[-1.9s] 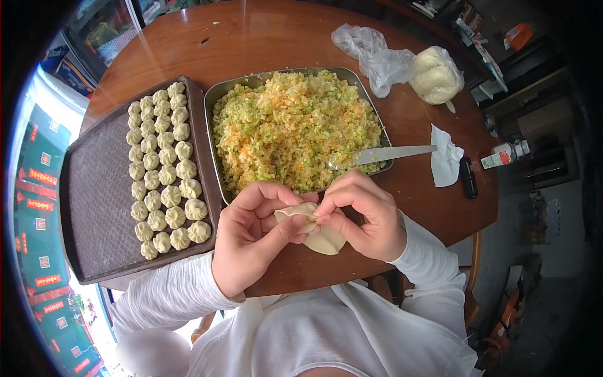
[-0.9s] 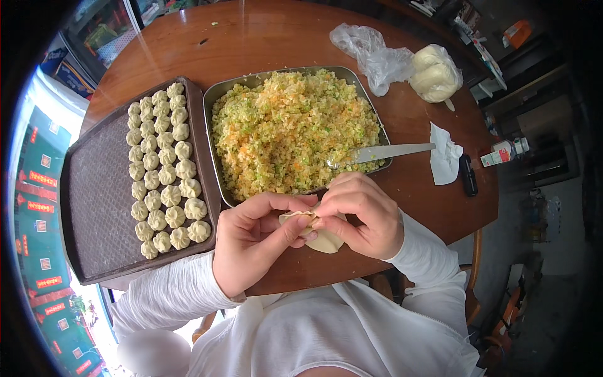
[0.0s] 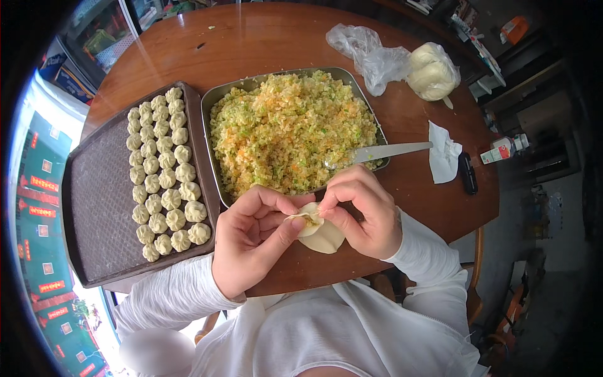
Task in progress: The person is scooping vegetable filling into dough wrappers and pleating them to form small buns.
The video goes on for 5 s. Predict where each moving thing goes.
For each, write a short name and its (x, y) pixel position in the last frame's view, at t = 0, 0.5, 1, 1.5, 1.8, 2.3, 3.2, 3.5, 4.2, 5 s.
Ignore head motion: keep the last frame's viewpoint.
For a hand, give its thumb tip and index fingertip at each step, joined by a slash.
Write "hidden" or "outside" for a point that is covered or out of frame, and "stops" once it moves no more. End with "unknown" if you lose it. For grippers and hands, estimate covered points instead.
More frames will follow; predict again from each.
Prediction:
right hand: (324, 208)/(328, 205) (322, 217)/(324, 215) (318, 220)/(318, 210) (325, 209)/(330, 205) (324, 210)/(329, 207) (323, 217)/(326, 213) (322, 217)/(319, 210) (324, 213)/(325, 208) (316, 236)/(329, 219) (316, 225)/(317, 208)

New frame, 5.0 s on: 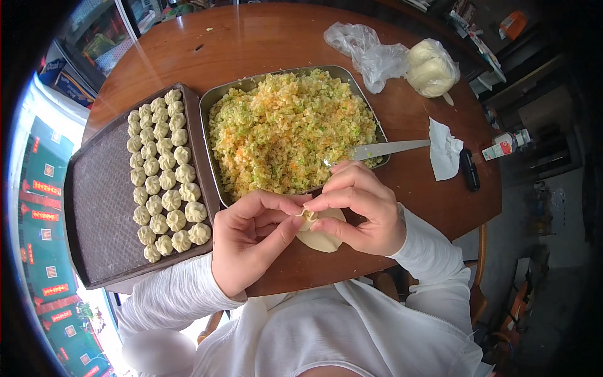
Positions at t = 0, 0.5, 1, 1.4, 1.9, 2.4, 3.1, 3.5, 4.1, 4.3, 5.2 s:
left hand: (295, 223)/(297, 211) (297, 224)/(295, 207) (297, 229)/(296, 209) (299, 230)/(297, 202) (299, 231)/(298, 200) (302, 233)/(302, 203) (297, 226)/(298, 200) (297, 225)/(295, 197) (300, 232)/(301, 205) (299, 228)/(302, 202) (302, 232)/(299, 199)
right hand: (316, 223)/(316, 206) (321, 216)/(325, 208) (320, 217)/(329, 210) (322, 215)/(329, 206) (321, 214)/(323, 201) (322, 218)/(325, 207) (323, 216)/(329, 197) (324, 217)/(323, 205) (326, 214)/(328, 209) (322, 219)/(328, 210) (327, 215)/(328, 208)

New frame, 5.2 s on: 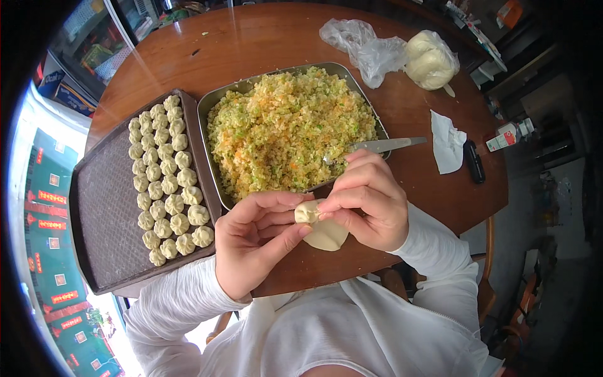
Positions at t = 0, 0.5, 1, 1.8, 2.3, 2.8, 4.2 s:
small pleated bun: (307, 213) (301, 213) (305, 216) (304, 218) (305, 216) (303, 214) (310, 226)
left hand: (303, 231)/(298, 198) (295, 228)/(290, 200) (298, 232)/(301, 204) (301, 233)/(298, 201) (299, 230)/(298, 202) (301, 234)/(302, 200) (310, 240)/(316, 208)
right hand: (327, 213)/(328, 206) (320, 224)/(326, 213) (321, 221)/(320, 207) (323, 220)/(324, 215) (323, 221)/(328, 214) (324, 216)/(325, 210) (329, 221)/(330, 215)

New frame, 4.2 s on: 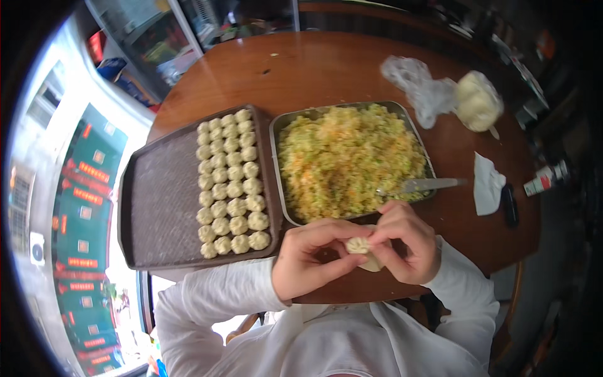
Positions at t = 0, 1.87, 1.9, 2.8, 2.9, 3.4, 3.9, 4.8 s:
small pleated bun: (358, 246) (364, 226) (366, 224) (371, 223) (372, 226) stops
left hand: (355, 258)/(365, 231) (360, 245)/(374, 182) (361, 243)/(374, 181) (375, 235)/(375, 180) (374, 237)/(376, 181) (377, 239)/(377, 180) (374, 238)/(369, 172) (372, 239)/(369, 178)
right hand: (374, 244)/(377, 238) (366, 245)/(371, 216) (366, 244)/(372, 216) (359, 234)/(363, 211) (359, 237)/(363, 215) (352, 238)/(370, 206) (362, 239)/(368, 214) (363, 243)/(368, 215)

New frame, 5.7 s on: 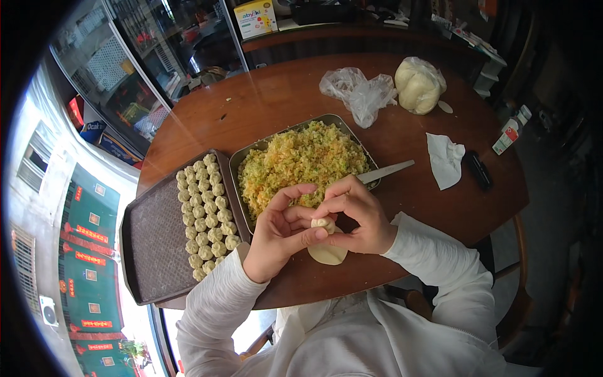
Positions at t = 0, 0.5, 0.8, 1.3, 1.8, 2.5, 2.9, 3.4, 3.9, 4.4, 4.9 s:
small pleated bun: (322, 225) (318, 225) (320, 228) (318, 223) (321, 226) (318, 226) (320, 225) (320, 226) (322, 228) (306, 203) (166, 188)
left hand: (323, 234)/(312, 187) (320, 234)/(309, 186) (323, 237)/(313, 191) (320, 232)/(309, 187) (322, 232)/(307, 187) (323, 234)/(308, 187) (324, 236)/(308, 187) (321, 231)/(306, 185) (323, 229)/(309, 187) (296, 214)/(286, 185) (169, 189)/(163, 182)
right hand: (320, 238)/(316, 213) (320, 240)/(307, 215) (318, 239)/(312, 218) (319, 236)/(314, 210) (320, 235)/(313, 217) (317, 238)/(310, 216) (320, 236)/(315, 215) (318, 244)/(308, 218) (314, 245)/(313, 215) (322, 243)/(325, 195) (329, 230)/(326, 218)

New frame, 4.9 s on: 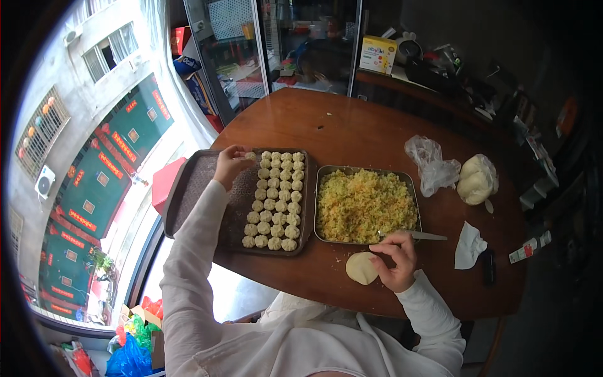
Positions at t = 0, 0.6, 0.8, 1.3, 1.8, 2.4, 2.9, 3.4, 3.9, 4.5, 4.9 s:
small pleated bun: (250, 156) (256, 157) (256, 156) (257, 155) (262, 154) stops
round dough wrapper: (362, 268) (362, 268) (362, 268) (362, 268) (362, 268) (362, 268) (362, 268) (362, 268) (364, 267) (364, 265) (369, 245)
left hand: (253, 159)/(249, 150) (257, 161)/(254, 151) (256, 160)/(254, 150) (253, 159)/(253, 150) (253, 143)/(253, 131) (348, 280)/(354, 264) (354, 286)/(359, 271) (360, 288)/(361, 271) (357, 278)/(358, 271) (364, 279)/(362, 258) (365, 254)/(365, 240)
right hand: (373, 256)/(376, 247) (370, 265)/(372, 260) (364, 274)/(367, 263) (363, 292)/(359, 271) (372, 283)/(371, 271) (371, 285)/(373, 275) (372, 282)/(372, 279) (370, 281)/(372, 278) (374, 276)/(376, 268) (369, 262)/(373, 255) (377, 234)/(378, 230)

